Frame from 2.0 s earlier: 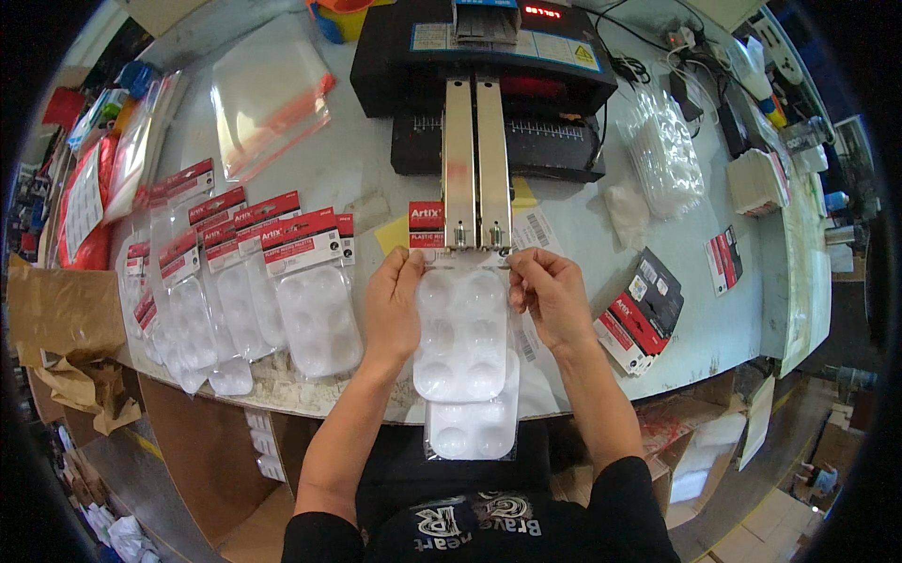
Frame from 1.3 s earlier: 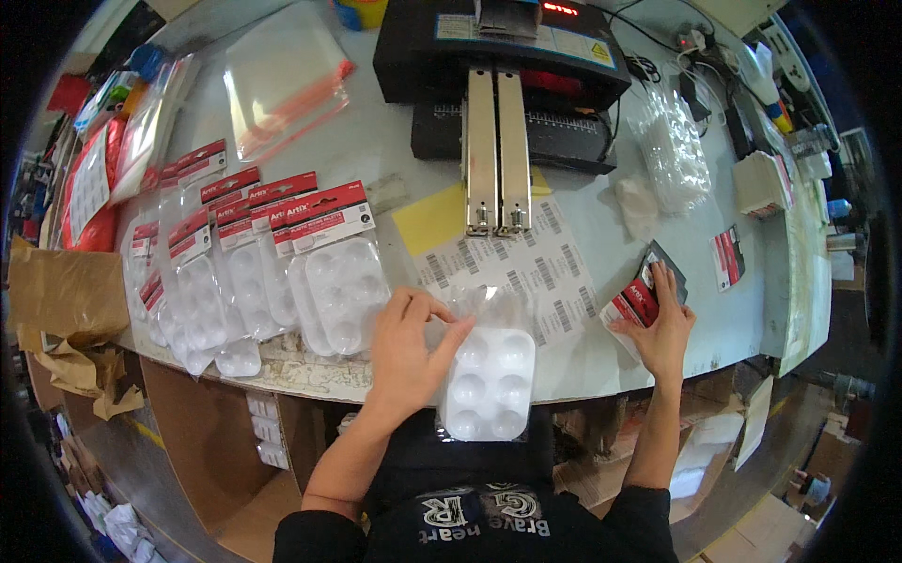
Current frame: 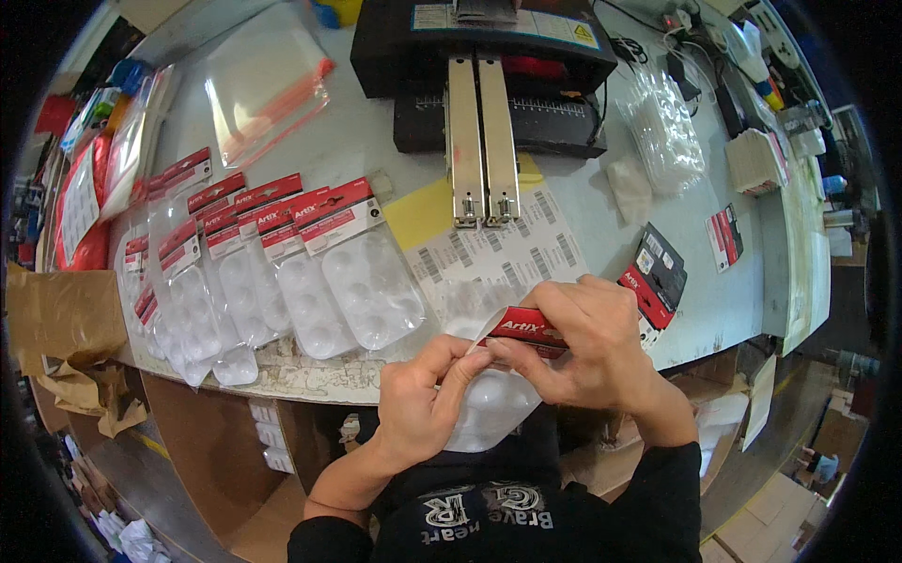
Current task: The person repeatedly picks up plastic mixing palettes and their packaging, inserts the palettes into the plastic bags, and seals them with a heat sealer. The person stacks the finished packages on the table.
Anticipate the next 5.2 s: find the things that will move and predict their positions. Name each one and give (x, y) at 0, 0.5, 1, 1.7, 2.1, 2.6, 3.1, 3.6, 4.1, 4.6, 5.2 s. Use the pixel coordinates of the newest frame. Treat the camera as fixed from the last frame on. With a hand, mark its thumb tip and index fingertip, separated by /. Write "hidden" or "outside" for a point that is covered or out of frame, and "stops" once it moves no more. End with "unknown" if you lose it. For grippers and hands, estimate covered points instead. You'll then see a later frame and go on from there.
white palette in clear bag: (489, 401) (465, 386) (470, 387) (471, 312) (469, 309) (279, 285) (271, 285) stops
white palette in clear bag: hidden hidden hidden (482, 404) (482, 404) (482, 404) (486, 372) (479, 395) (469, 386) (469, 396) (468, 311)
red Artix header card: (524, 331) (473, 288) (479, 290) (458, 213) (461, 210) (269, 215) (268, 201) stops
red Artix header card: hidden hidden hidden hidden (638, 307) (634, 296) (654, 296) (500, 314) (481, 300) (473, 298) (460, 209)
left hand: (480, 357)/(478, 353) (408, 314)/(424, 320) (414, 322)/(425, 328) (418, 230)/(425, 254) (415, 231)/(421, 247) (354, 317)/(354, 271) (451, 331)/(435, 325) (464, 349)/(473, 348) (424, 338)/(433, 337) (413, 326)/(423, 340) (411, 245)/(421, 261)
right hand: (499, 350)/(544, 326) (542, 327)/(529, 330) (537, 339)/(530, 342) (525, 241)/(517, 247) (535, 245)/(529, 243) (616, 313)/(662, 248) (634, 300)/(662, 270) (494, 329)/(515, 311) (544, 278)/(552, 274) (534, 331)/(529, 338) (534, 242)/(524, 243)

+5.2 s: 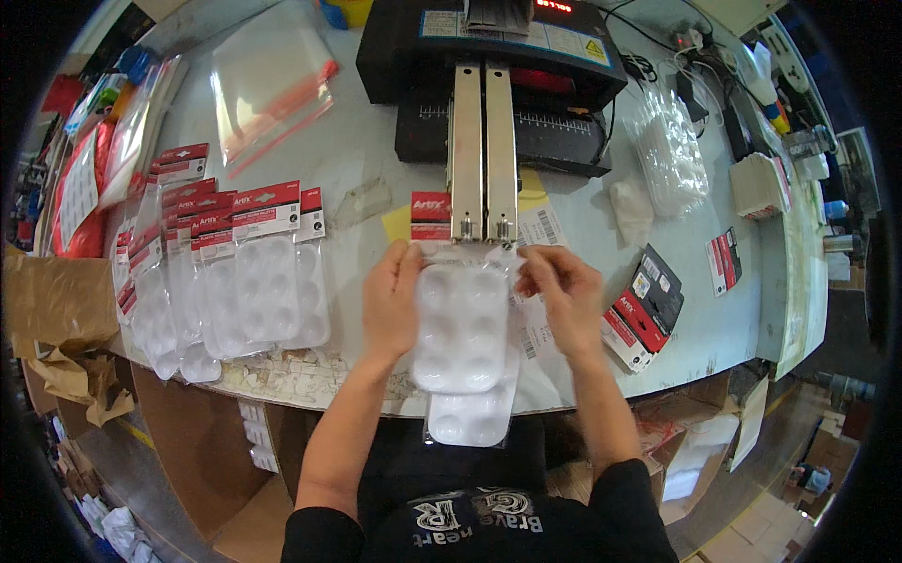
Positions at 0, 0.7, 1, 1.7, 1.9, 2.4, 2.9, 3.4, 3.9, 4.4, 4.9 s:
white palette in clear bag: (461, 328) (289, 316) stops
white palette in clear bag: (469, 418) (470, 393) (479, 406) (473, 415) (462, 405) (464, 363) (460, 326) (342, 321) stops
white palette in clear bag: hidden hidden hidden hidden hidden hidden (469, 415) (474, 387) (473, 412) (454, 398) (453, 403)
red Artix header card: (458, 225) (288, 238) stops
red Artix header card: (634, 329) (639, 307) (648, 320) (508, 339) (476, 317) (466, 268) (457, 224) (334, 239) stops
red Artix header card: hidden hidden hidden hidden hidden hidden (635, 324) (636, 315) (511, 342) (475, 319) (468, 314)
left hand: (407, 257)/(416, 273) (432, 347)/(428, 354) (460, 369)/(476, 358) (441, 362)/(449, 362) (411, 344)/(424, 349) (414, 290)/(423, 309) (409, 251)/(415, 274) (448, 347)/(431, 343) (463, 376)/(464, 370) (414, 344)/(421, 339) (405, 342)/(416, 344)
right hand: (532, 261)/(522, 260) (631, 307)/(656, 268) (629, 329)/(646, 289) (529, 342)/(546, 308) (532, 350)/(528, 349) (526, 292)/(520, 303) (538, 260)/(536, 257) (623, 320)/(661, 268) (491, 358)/(520, 328) (517, 360)/(527, 349) (527, 361)/(517, 364)

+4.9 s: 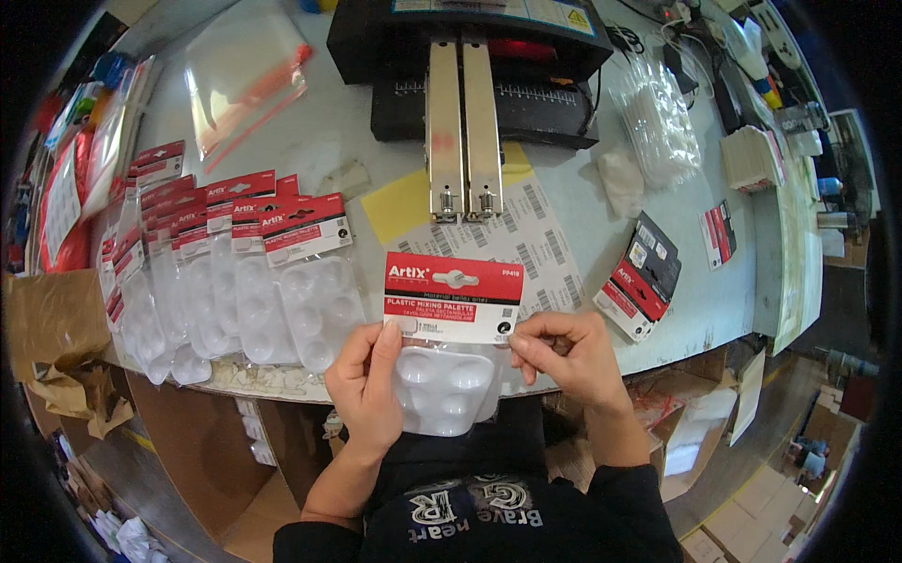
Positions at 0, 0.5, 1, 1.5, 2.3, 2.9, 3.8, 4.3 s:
white palette in clear bag: (443, 390) (450, 302) (257, 285) (272, 280) stops
white palette in clear bag: hidden (461, 392) (461, 392) (472, 384) (454, 402) (454, 373) (364, 260) (364, 260)
white palette in clear bag: hidden hidden hidden hidden hidden hidden (465, 368) (485, 394)
red Artix header card: (452, 297) (439, 199) (240, 205) (249, 198) stops
red Artix header card: hidden (629, 299) (625, 293) (642, 294) (467, 309) (452, 272) (373, 191) (373, 191)
red Artix header card: hidden hidden hidden hidden hidden (629, 303) (626, 297) (549, 324)
left hand: (389, 328)/(402, 330) (394, 225)/(399, 249) (300, 273)/(269, 257) (436, 350)/(431, 353) (408, 344)/(419, 344) (396, 295)/(410, 311) (376, 293)/(347, 275) (467, 356)/(467, 350)
right hand: (518, 342)/(508, 346) (507, 233)/(498, 241) (608, 313)/(661, 237) (618, 314)/(631, 259) (520, 346)/(530, 332) (512, 306)/(512, 318) (609, 325)/(659, 247) (541, 354)/(556, 307)

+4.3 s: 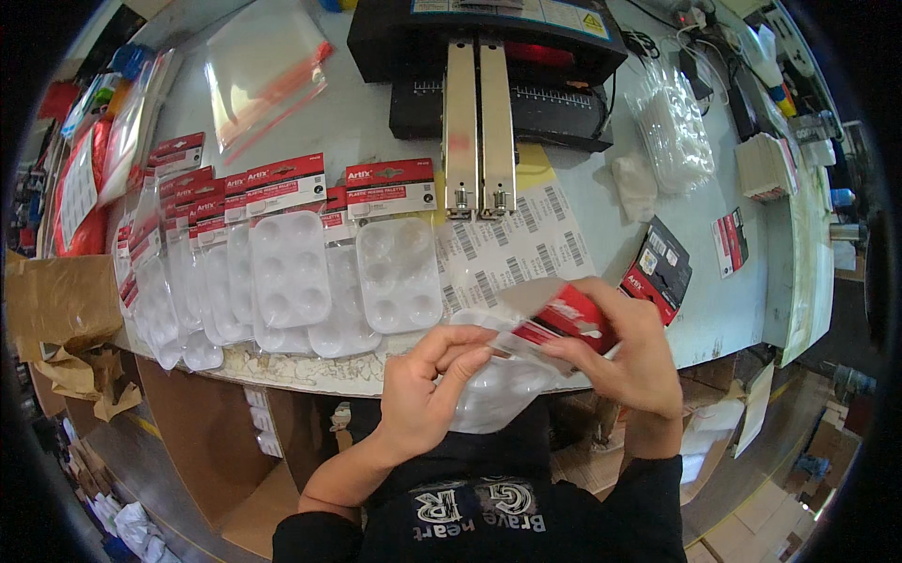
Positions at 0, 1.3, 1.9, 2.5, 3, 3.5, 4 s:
white palette in clear bag: (493, 390) (463, 337) (456, 346) (461, 299) (327, 300) (252, 290) (252, 290)
white palette in clear bag: hidden (468, 389) (468, 389) (468, 389) (468, 389) (481, 366) (479, 385)
red Artix header card: (558, 321) (462, 248) (460, 256) (459, 202) (308, 209) (221, 217) (221, 217)
red Artix header card: hidden hidden hidden hidden (635, 302) (639, 299) (534, 324)
left hand: (478, 351)/(478, 346) (416, 261)/(419, 284) (418, 259)/(424, 280) (414, 219)/(416, 246) (289, 225)/(279, 216) (471, 316)/(455, 303) (478, 360)/(480, 352)
right hand: (550, 351)/(567, 306) (523, 266)/(517, 275) (516, 269)/(515, 278) (520, 235)/(512, 241) (614, 270)/(659, 222) (627, 302)/(662, 243) (505, 343)/(535, 312)

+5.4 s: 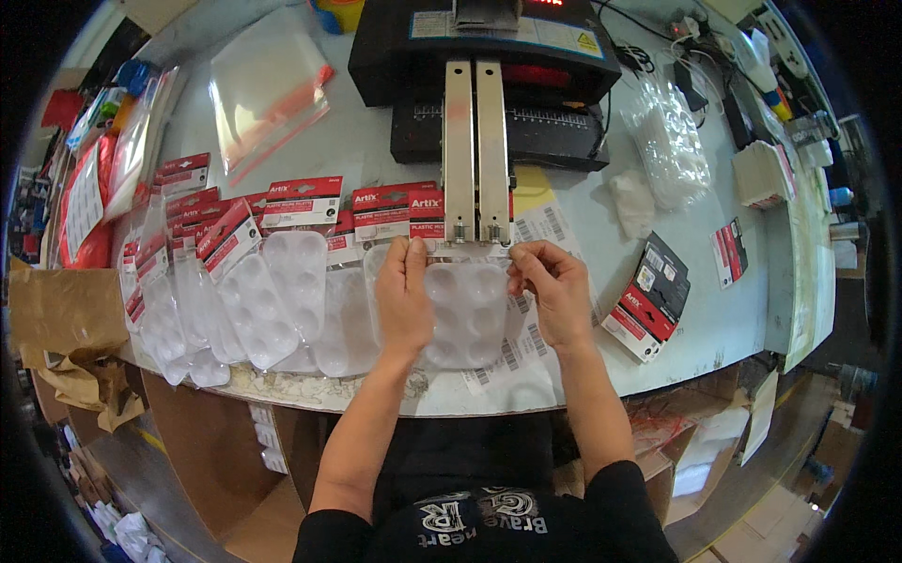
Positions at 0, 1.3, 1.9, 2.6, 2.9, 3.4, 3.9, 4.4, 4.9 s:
white palette in clear bag: (464, 315) (349, 319) stops
white palette in clear bag: hidden hidden (482, 370) (486, 386) (474, 393) (484, 405) (484, 405) (460, 395) (461, 414)
stack of bagged white palettes: (669, 151) (694, 137) (490, 387) stops
red Artix header card: (458, 224) (354, 236) stops
red Artix header card: hidden (638, 323) (638, 323) (638, 323) (638, 323) (637, 314) (525, 334) (468, 303) (468, 308)
crumpled white cloth: (633, 203) (633, 203) (633, 203) (646, 156) (672, 171) stops
left hand: (417, 247)/(420, 272) (679, 148)/(639, 131) (477, 388)/(428, 342) (454, 335)/(432, 334) (442, 346)/(422, 347) (459, 354)/(468, 332) (472, 364)/(476, 362) (409, 331)/(421, 333) (412, 340)/(427, 346)
right hand: (516, 255)/(508, 259) (683, 149)/(685, 151) (603, 268)/(619, 237) (648, 141)/(650, 151) (690, 208)/(713, 185) (627, 320)/(657, 269) (503, 358)/(529, 321) (523, 344)/(523, 347) (526, 347)/(521, 351)

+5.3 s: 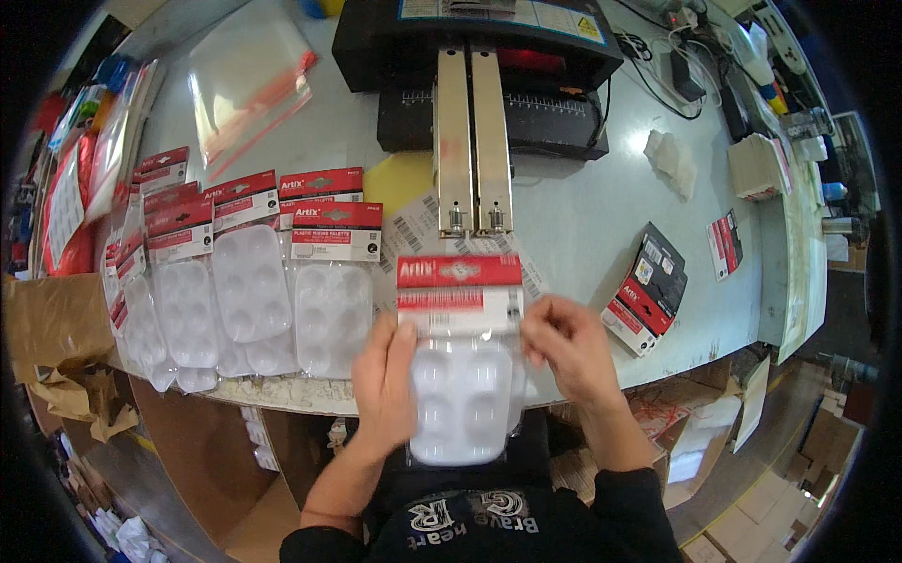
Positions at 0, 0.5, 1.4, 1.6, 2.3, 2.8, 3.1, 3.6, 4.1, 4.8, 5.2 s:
white palette in clear bag: (459, 403) (454, 327) (274, 296) stops
white palette in clear bag: hidden (487, 407) (493, 405) (481, 416) (467, 402) (464, 398) (466, 405) (462, 345) (354, 329) (348, 296) (348, 296)
white palette in clear bag: hidden hidden hidden hidden hidden hidden hidden (486, 415) (486, 415) (493, 398) (484, 409)
red Artix header card: (459, 294) (448, 216) (264, 208) stops
red Artix header card: hidden (633, 316) (525, 309) (507, 327) (469, 301) (464, 293) (466, 303) (453, 239) (340, 226) (335, 206) (335, 206)
red Artix header card: hidden hidden hidden hidden hidden hidden hidden (633, 316) (633, 316) (553, 317) (518, 331)
left hand: (406, 320)/(421, 336) (401, 252)/(420, 266) (468, 361)/(479, 352) (464, 358)/(470, 354) (410, 331)/(426, 340) (409, 324)/(427, 333) (407, 333)/(427, 339) (401, 253)/(414, 278) (305, 248)/(311, 255) (470, 358)/(471, 343) (472, 363)/(473, 359)
right hand: (520, 324)/(518, 330) (518, 251)/(508, 254) (519, 341)/(542, 286) (494, 358)/(517, 316) (521, 315)/(523, 332) (527, 318)/(520, 325) (531, 332)/(527, 335) (516, 253)/(512, 269) (599, 268)/(615, 231) (543, 346)/(565, 286) (510, 360)/(525, 318)

